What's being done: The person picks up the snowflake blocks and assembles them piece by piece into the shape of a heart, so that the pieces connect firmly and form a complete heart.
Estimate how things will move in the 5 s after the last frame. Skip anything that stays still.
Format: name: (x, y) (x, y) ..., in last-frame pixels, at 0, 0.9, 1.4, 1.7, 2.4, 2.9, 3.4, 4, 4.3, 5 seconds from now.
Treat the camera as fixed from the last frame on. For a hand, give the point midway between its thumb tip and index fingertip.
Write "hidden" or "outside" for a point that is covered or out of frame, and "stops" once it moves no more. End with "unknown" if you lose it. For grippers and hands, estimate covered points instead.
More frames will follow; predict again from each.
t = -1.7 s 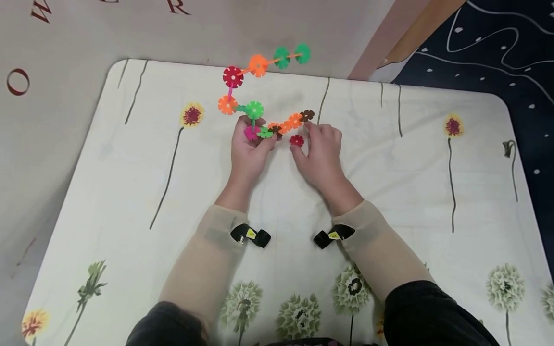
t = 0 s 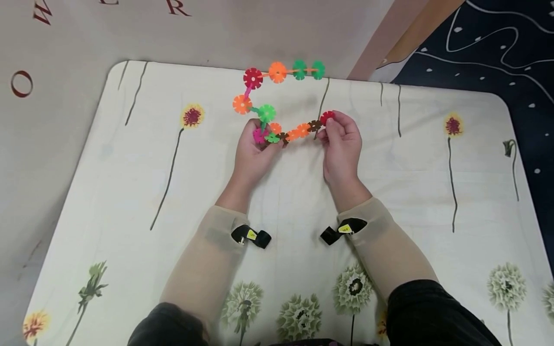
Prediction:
multicolored snowflake block chain: (271, 106) (270, 105) (272, 106) (271, 106) (266, 102) (273, 101) (274, 100) (271, 99) (267, 99) (249, 94)
red snowflake block: (327, 118) (328, 119) (327, 119) (325, 120) (320, 123) (313, 126) (307, 130) (299, 132) (293, 135) (276, 128)
left hand: (268, 134) (268, 134) (268, 134) (268, 134) (263, 130) (255, 124) (256, 124) (264, 124) (261, 126) (254, 123)
right hand: (322, 114) (323, 114) (323, 115) (321, 115) (313, 119) (302, 125) (298, 128) (290, 132) (283, 135) (264, 155)

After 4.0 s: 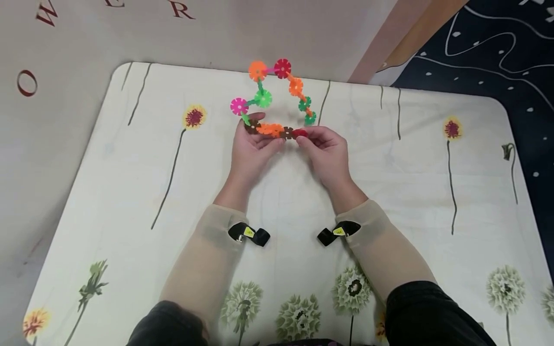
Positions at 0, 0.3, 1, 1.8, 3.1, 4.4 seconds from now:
multicolored snowflake block chain: (273, 100) (268, 100) (251, 96) (246, 95) (251, 97) (246, 96)
red snowflake block: (299, 134) (294, 136) (277, 129) (274, 128) (278, 131) (272, 132)
orange snowflake block: hidden hidden hidden (283, 150) (289, 134) (298, 133)
left hand: (265, 125) (262, 127) (255, 124) (252, 122) (256, 126) (252, 126)
right hand: (291, 133) (284, 136) (265, 156) (273, 149) (282, 136) (291, 125)

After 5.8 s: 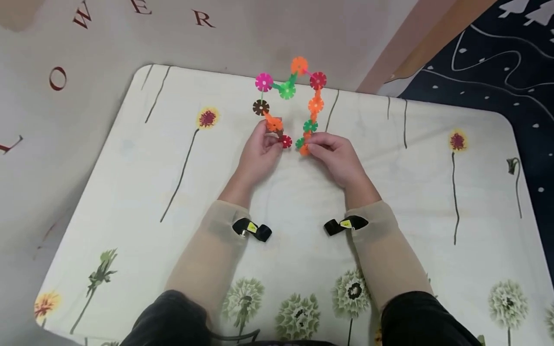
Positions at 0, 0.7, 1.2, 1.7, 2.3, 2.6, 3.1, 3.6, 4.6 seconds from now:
orange snowflake block: (305, 150) (301, 147) (295, 146) (297, 148) (294, 151) (292, 152) stops
right hand: (300, 144) (296, 142) (294, 146) (295, 151) (289, 155) (293, 154) (297, 143) (302, 132) (302, 140)

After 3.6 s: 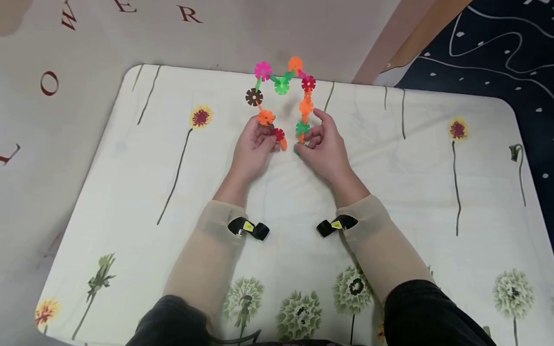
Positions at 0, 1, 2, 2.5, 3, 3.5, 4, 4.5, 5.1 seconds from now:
multicolored snowflake block chain: (282, 99) (292, 100) (297, 100) (296, 99) (296, 100) (294, 99) (291, 99) stops

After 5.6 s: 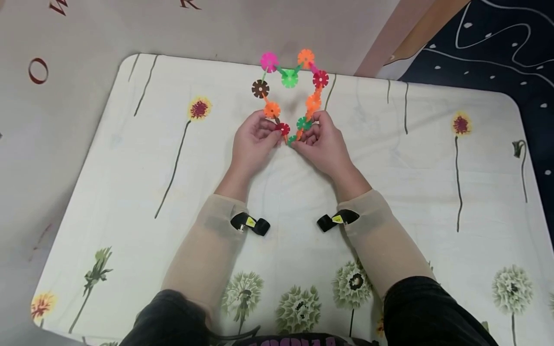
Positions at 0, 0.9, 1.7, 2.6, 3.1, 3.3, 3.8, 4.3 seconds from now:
multicolored snowflake block chain: (289, 94) (297, 97) (289, 95) (281, 101) (279, 104) (274, 101) (273, 97) (271, 93)
right hand: (293, 133) (293, 133) (295, 128) (285, 144) (282, 145) (281, 142) (297, 128) (286, 127)

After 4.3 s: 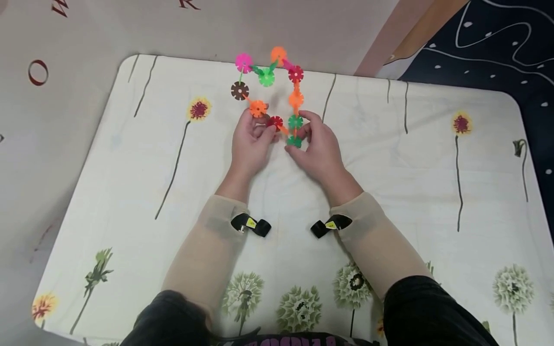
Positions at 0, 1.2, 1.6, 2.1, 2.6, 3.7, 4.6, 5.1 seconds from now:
right hand: (286, 127) (288, 129) (298, 135) (300, 137) (296, 137) (298, 133) (292, 137) (299, 137)

